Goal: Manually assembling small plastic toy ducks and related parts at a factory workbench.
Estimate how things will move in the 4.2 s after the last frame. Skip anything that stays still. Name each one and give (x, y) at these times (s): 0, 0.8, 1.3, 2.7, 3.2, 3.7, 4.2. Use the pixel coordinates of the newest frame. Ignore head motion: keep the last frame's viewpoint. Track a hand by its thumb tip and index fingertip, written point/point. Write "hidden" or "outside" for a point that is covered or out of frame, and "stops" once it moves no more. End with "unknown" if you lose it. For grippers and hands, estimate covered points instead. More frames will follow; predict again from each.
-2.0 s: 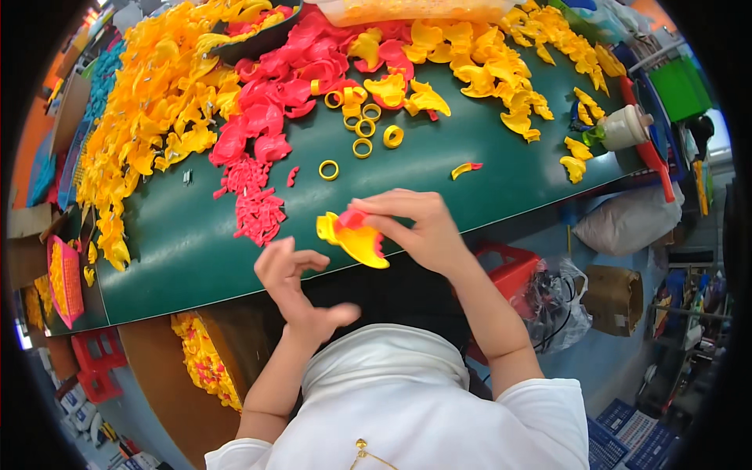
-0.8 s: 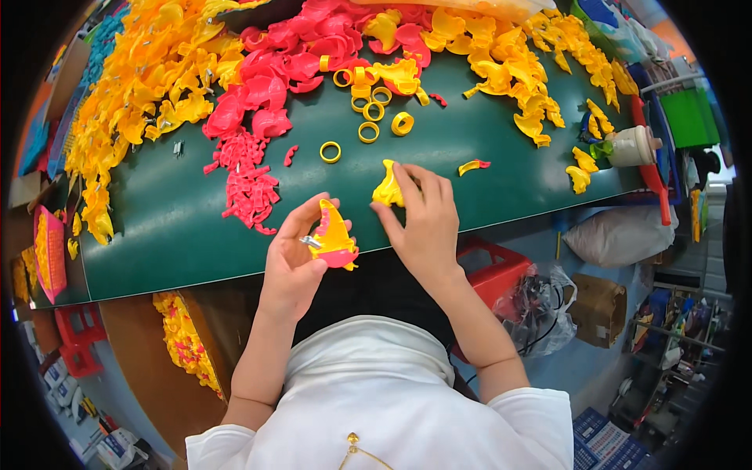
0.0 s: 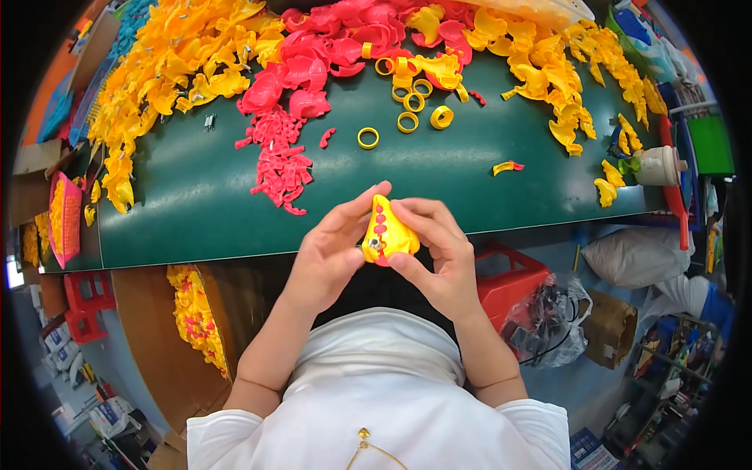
yellow toy body with pink insert: (376, 235) (386, 224) (443, 136) (287, 249) hidden hidden hidden
yellow half shell: (397, 234) (390, 215) hidden hidden hidden hidden hidden
small pink ridged strip: (327, 137) (327, 137) (327, 137) (327, 137) (349, 149) (370, 161) (386, 162)
yellow toy body shell: hidden hidden hidden hidden (196, 96) (229, 90) (311, 125)
left hand: (376, 259)/(373, 187) (396, 237)/(389, 210) (380, 156)/(372, 124) (274, 268)/(264, 240) (158, 182)/(147, 169) (217, 112)/(209, 102) (295, 130)/(304, 126)
right hand: (387, 260)/(391, 210) (403, 237)/(405, 220) (438, 159)/(448, 115) (379, 174)/(365, 150) (351, 155)/(343, 146) (386, 167)/(380, 150) (402, 169)/(400, 154)

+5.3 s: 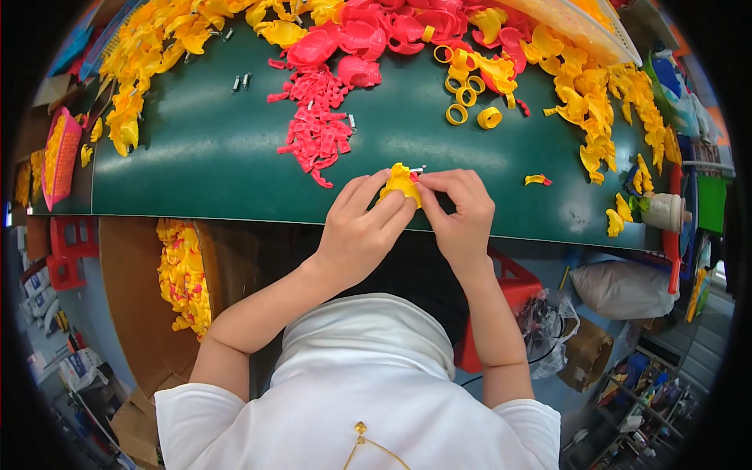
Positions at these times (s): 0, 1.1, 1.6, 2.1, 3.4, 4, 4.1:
small pink ridged strip: (415, 177) (400, 202) (401, 202) (402, 200) (393, 220) (398, 213) (397, 213)
yellow toy body shell: (401, 186) (380, 189) stops
small metal spring: (417, 169) (419, 187) (413, 182) (412, 177) (416, 206) hidden hidden
pink cup-shaped piece: hidden hidden hidden hidden (410, 110) (395, 179) (394, 179)
left hand: (397, 216)/(404, 202) (394, 227)/(387, 204) (395, 227)/(388, 203) (398, 226)/(389, 203) (398, 239)/(386, 210) (407, 241)/(392, 202) (406, 241)/(391, 202)
right hand: (423, 190)/(424, 182) (429, 184)/(422, 181) (416, 173)/(413, 181) (416, 166)/(414, 171) (415, 120)/(416, 107) (394, 181)/(399, 168) (393, 181)/(398, 168)

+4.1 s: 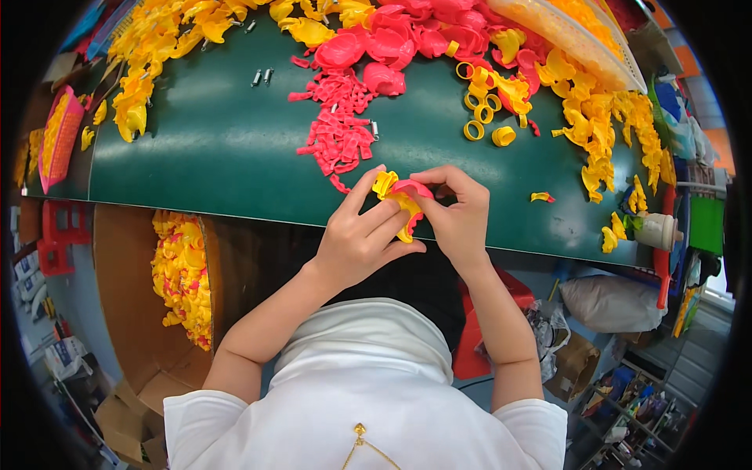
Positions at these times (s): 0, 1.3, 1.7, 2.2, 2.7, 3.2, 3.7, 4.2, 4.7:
small pink ridged strip: (412, 222) (411, 223) (409, 225) (423, 211) (439, 195) (425, 211) (433, 215) (435, 196) (454, 167)
yellow toy body shell: (396, 200) (397, 202) (390, 200) (432, 257) (436, 216) (418, 217) (425, 222) (431, 205) (435, 213)
small metal spring: hidden (431, 210) (440, 216) (451, 224) (420, 191) (413, 225) (425, 236) (444, 223) (460, 221)
pink cup-shaped piece: (410, 189) (405, 187) (405, 191) (420, 236) (420, 228) (423, 244) (432, 254) hidden hidden
yellow half shell: hidden hidden hidden (585, 128) (543, 150) (457, 218) (459, 225) (457, 197) hidden
left hand: (417, 250)/(406, 211) (414, 249)/(402, 213) (414, 249)/(405, 211) (405, 219)/(446, 230) (409, 205)/(426, 186) (426, 244)/(425, 170) (437, 256)/(434, 175) (437, 224)/(427, 162) (444, 214)/(446, 195)
right hand: (409, 190)/(415, 179) (420, 201)/(414, 175) (419, 212)/(415, 178) (546, 162)/(548, 145) (516, 160)/(534, 122) (440, 237)/(452, 198) (441, 240)/(450, 206) (439, 230)/(441, 201) (445, 231)/(453, 208)

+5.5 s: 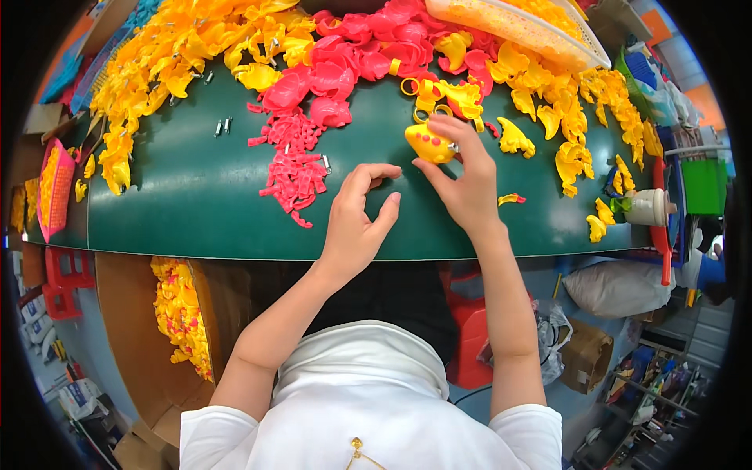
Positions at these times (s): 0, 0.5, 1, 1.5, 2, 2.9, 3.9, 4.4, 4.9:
small pink ridged strip: (430, 140) (404, 160) hidden hidden hidden hidden hidden hidden hidden
yellow toy body shell: (430, 143) (405, 167) hidden hidden hidden hidden hidden hidden hidden
small metal spring: (454, 147) (427, 164) hidden hidden hidden hidden hidden hidden hidden
small metal spring: (327, 162) (327, 162) (327, 162) (350, 162) (381, 219) (384, 220) (403, 225) (405, 218) hidden
yellow toy body shell: (256, 76) (256, 76) (256, 76) (260, 76) (334, 174) (368, 227) (377, 198) (375, 205) (374, 212)
pink cup-shaped piece: hidden hidden hidden hidden (327, 82) (327, 82) (327, 77) (393, 146) (378, 203)
left hand: (396, 198)/(393, 171) (377, 186)/(369, 154) (168, 288)/(158, 283) (262, 74)/(243, 77) (325, 165)/(321, 159) (375, 227)/(372, 215) (385, 237)/(385, 213) (373, 236)/(383, 214) (369, 238)/(384, 223)
right hand: (421, 160)/(438, 123) (396, 191)/(407, 142) (344, 163)/(344, 150) (356, 169)/(357, 159) (387, 224)/(388, 207) (398, 222)/(394, 207) (342, 128)/(349, 97) (407, 148)/(399, 134) (391, 206)/(396, 196)

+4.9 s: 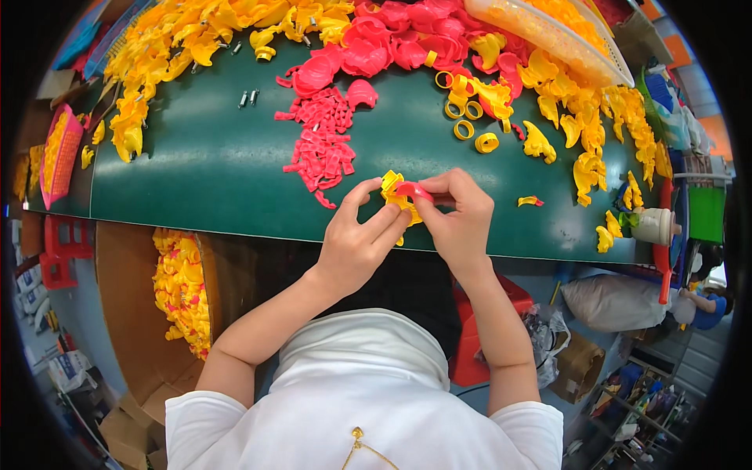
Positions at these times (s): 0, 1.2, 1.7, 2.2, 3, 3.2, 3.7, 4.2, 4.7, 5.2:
small metal spring: hidden hidden (425, 187) (419, 184) (426, 183) (426, 183) (407, 237) (374, 207) (378, 233) (397, 257)
yellow toy body shell: (399, 200) (410, 233) (421, 216) (420, 213) (417, 210) (419, 211) (436, 272) (414, 228) (406, 216) (411, 237)
pink cup-shaped piece: (412, 190) (425, 216) (419, 202) (411, 197) (420, 197) (422, 198) (433, 278) (413, 245) (425, 243) (431, 273)
small pink ridged strip: (518, 132) (518, 132) (518, 132) (518, 132) (426, 199) (426, 202) (416, 203) (404, 205) (390, 206) (410, 234)
yellow half shell: hidden hidden hidden hidden hidden (575, 132) (575, 132) (569, 126) (462, 212) (444, 243)
left hand: (389, 226)/(407, 211) (374, 238)/(395, 226) (392, 229)/(411, 215) (397, 231)/(411, 217) (405, 233)/(422, 218) (407, 234)/(421, 221) (385, 216)/(439, 244) (368, 197)/(427, 205) (379, 212)/(399, 179) (399, 235)/(412, 193)
right hand: (416, 195)/(422, 186) (411, 216)/(410, 191) (511, 139)/(511, 131) (484, 196)/(488, 183) (435, 212)/(438, 207) (436, 223)/(439, 212) (451, 241)/(448, 231) (568, 132)/(566, 132) (450, 203)/(461, 176) (417, 265)/(436, 212)

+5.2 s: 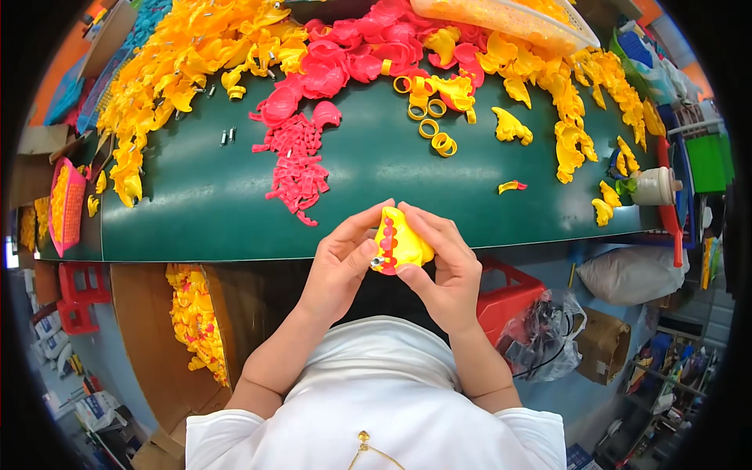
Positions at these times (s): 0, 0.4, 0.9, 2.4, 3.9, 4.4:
small metal spring: (376, 262) (390, 259) (424, 250) (427, 186) hidden hidden
yellow toy body shell: (382, 241) (387, 234) (393, 243) (397, 187) hidden hidden
small pink ridged strip: (388, 239) (390, 230) (392, 238) (400, 179) hidden hidden
pink cup-shaped piece: (327, 114) (327, 114) (327, 114) (327, 114) (371, 131) (397, 160)
yellow toy body shell: hidden hidden hidden hidden (233, 77) (301, 137)
left hand: (373, 241)/(383, 200) (380, 239)/(388, 202) (400, 255)/(390, 215) (387, 211)/(374, 169) (240, 87)/(231, 77) (280, 142)/(279, 119)
right hand: (396, 266)/(407, 213) (390, 264)/(397, 216) (400, 266)/(410, 235) (391, 212)/(395, 166) (380, 129)/(375, 116) (397, 155)/(395, 133)

